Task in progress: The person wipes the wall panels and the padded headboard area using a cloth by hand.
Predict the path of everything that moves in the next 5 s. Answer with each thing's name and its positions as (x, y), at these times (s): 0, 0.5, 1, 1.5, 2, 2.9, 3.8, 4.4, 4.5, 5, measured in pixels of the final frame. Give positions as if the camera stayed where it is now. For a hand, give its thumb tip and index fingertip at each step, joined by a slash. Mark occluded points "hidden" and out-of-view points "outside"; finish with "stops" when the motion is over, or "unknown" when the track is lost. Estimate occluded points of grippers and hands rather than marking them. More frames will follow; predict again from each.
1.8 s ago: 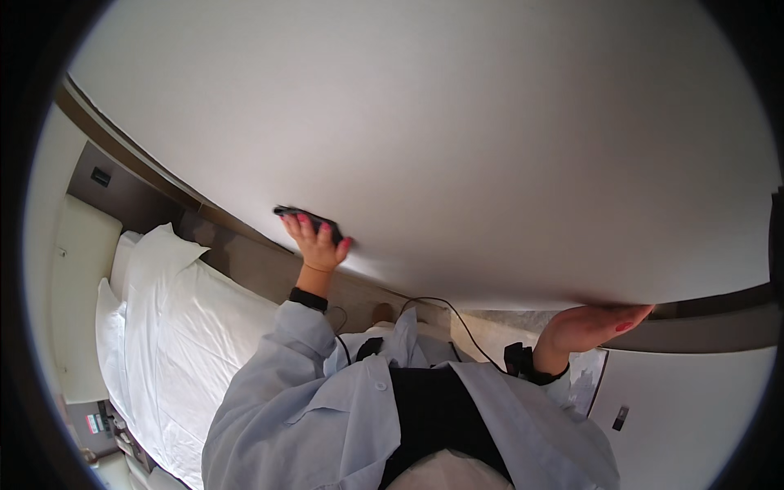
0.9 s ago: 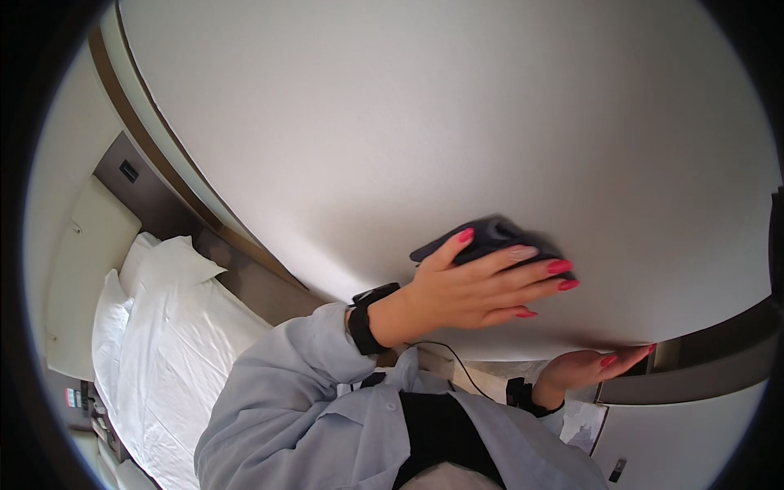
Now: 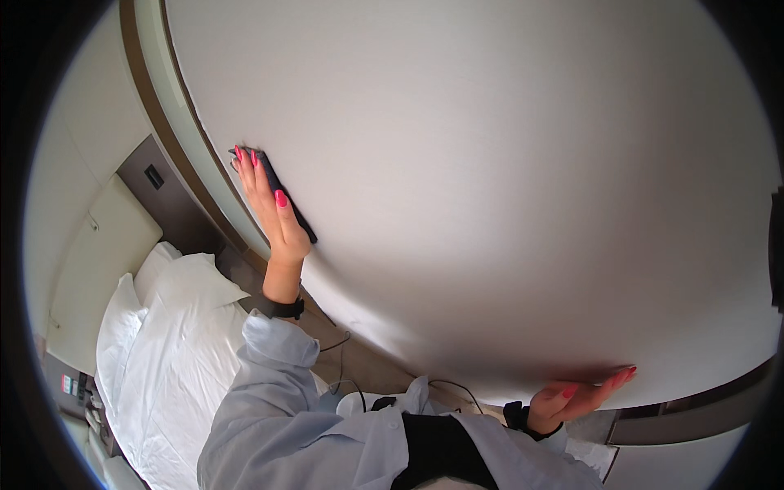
dark blue folded cloth: (273, 190) (270, 176) (548, 194) (240, 91) (406, 81) (535, 261) (212, 110) (284, 236) (265, 200) (216, 115)
left hand: (281, 194)/(255, 153) (271, 169)/(240, 136) (587, 313)/(650, 238) (261, 92)/(231, 49) (501, 140)/(408, 18) (579, 353)/(610, 266) (251, 135)/(217, 87) (314, 262)/(300, 229) (298, 228)/(280, 187) (251, 143)/(225, 91)
right hand: (574, 386)/(618, 371) (561, 386)/(607, 371) (492, 383)/(567, 367) (571, 389)/(613, 373) (597, 401)/(634, 388) (546, 420)/(585, 400) (419, 344)/(447, 321) (349, 318)/(348, 290) (345, 318)/(345, 288) (341, 314)/(341, 291)

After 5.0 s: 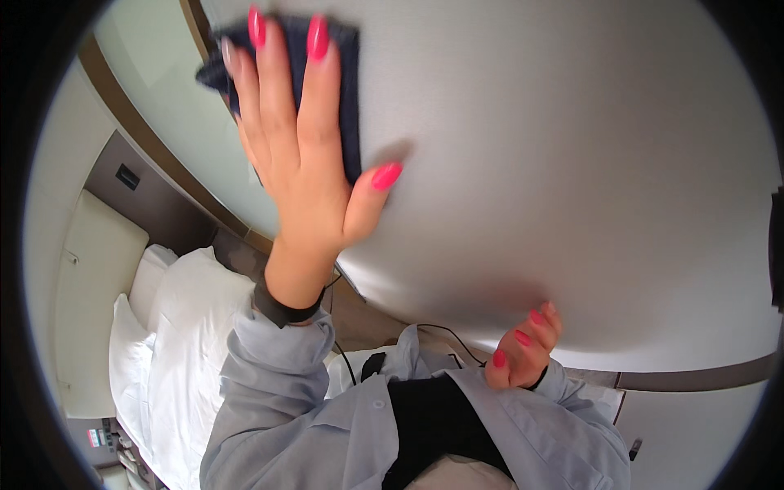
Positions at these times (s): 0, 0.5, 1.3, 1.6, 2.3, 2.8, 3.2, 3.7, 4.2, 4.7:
dark blue folded cloth: (292, 92) (357, 263) (297, 36) (426, 64) (383, 261) outside (220, 131) hidden outside (238, 105)
left hand: (397, 162)/(319, 34) (392, 280)/(341, 253) (443, 97)/outside (525, 237)/(514, 69) (421, 291)/(424, 270) unknown
right hand: (488, 356)/(501, 339) (477, 353)/(469, 345) (488, 360)/(483, 347) (508, 354)/(502, 343) (494, 352)/(491, 353) (494, 345)/(490, 336) (493, 340)/(485, 328) (485, 332)/(484, 316) (480, 320)/(486, 303) (401, 307)/(409, 289)

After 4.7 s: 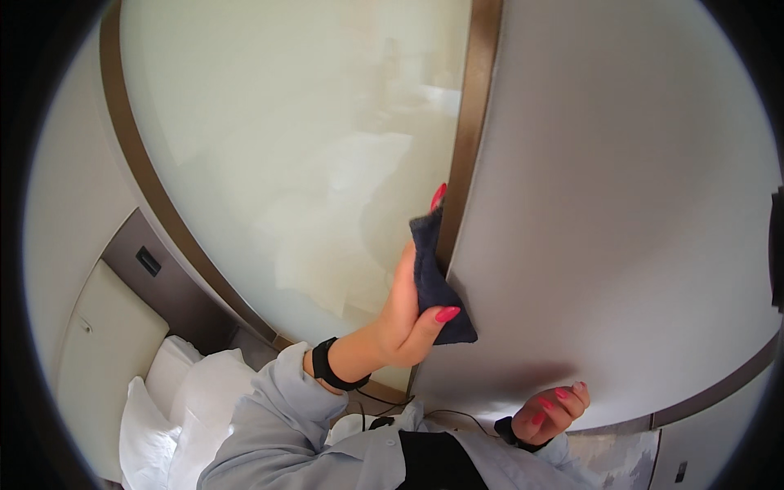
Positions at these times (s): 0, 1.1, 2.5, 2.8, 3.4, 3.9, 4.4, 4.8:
dark blue folded cloth: (437, 284) (429, 364) (297, 350) (303, 370) (305, 351) (250, 349) (301, 389) (517, 414)
left hand: (450, 309)/(427, 217) (434, 382)/(427, 354) (258, 347)/(288, 326) (284, 363)/(296, 337) (269, 343)/(303, 317) (219, 346)/(228, 304) (286, 431)/(261, 352) (513, 466)/(547, 443)
right hand: (535, 416)/(542, 402) (485, 406)/(486, 390) (370, 405)/(352, 390) (354, 415)/(335, 399) (318, 387)/(321, 369) (275, 399)/(266, 369) (335, 399)/(325, 359) (520, 447)/(528, 409)

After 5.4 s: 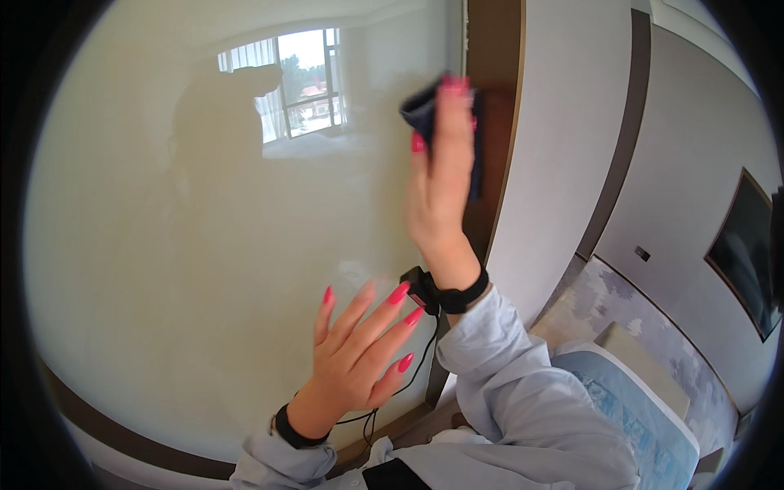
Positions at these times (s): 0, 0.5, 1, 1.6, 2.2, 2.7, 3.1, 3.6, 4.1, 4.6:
dark blue folded cloth: (441, 135) (423, 262) (450, 91) (179, 232) (423, 196) (191, 301) (340, 234) (402, 289) (401, 303) (389, 301)
left hand: (395, 355)/(405, 316) (303, 392)/(300, 367) (291, 397)/(275, 371) (251, 378)/(206, 366) (246, 373)/(203, 359) (212, 387)/(183, 359) (234, 377)/(194, 360) (224, 380)/(189, 364) (232, 387)/(196, 374) (246, 386)/(210, 373)
right hand: (418, 136)/(448, 87) (383, 283)/(421, 241) (401, 92)/(450, 40) (150, 326)/(115, 245) (380, 214)/(419, 160) (170, 356)/(141, 302) (322, 264)/(310, 226) (375, 315)/(395, 278) (383, 331)/(403, 292) (377, 325)/(399, 281)

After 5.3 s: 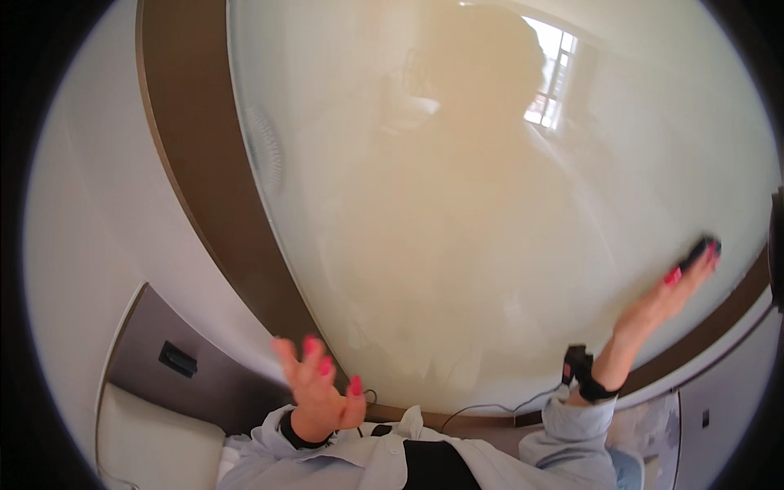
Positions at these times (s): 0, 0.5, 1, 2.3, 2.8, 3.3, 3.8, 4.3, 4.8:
dark blue folded cloth: (696, 257) outside (604, 141) (598, 84) (741, 287) (696, 79) (446, 301) (669, 132) (486, 245)
left hand: (357, 386)/(319, 359) (339, 328)/(280, 291) (375, 344)/(346, 324) (368, 337)/(316, 316) (359, 339)/(301, 312) (370, 344)/(323, 315) (368, 346)/(317, 315) (351, 340)/(293, 306) (334, 337)/(279, 311)

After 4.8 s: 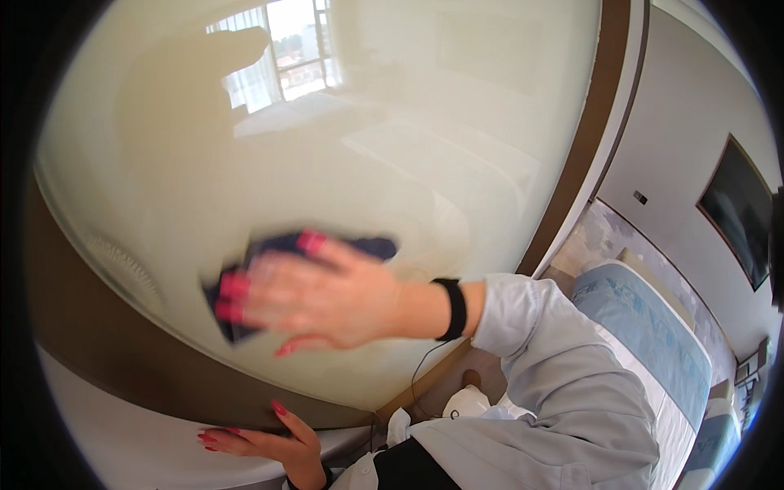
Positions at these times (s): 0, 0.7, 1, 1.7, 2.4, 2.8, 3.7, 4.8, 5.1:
dark blue folded cloth: (292, 277) (559, 98) (497, 121) (345, 286) (516, 163) (568, 127) (578, 91) (400, 256) (253, 377)
left hand: (271, 409)/(224, 425) (249, 411)/(207, 421) (258, 414)/(218, 430) (252, 415)/(211, 428) (304, 384)/(248, 386) (267, 369)/(208, 374) (283, 349)/(216, 365) (322, 461)/(252, 470) outside
right hand: (286, 348)/(232, 310) (556, 101)/(567, 80) (454, 134)/(496, 98) (310, 330)/(305, 283) unknown

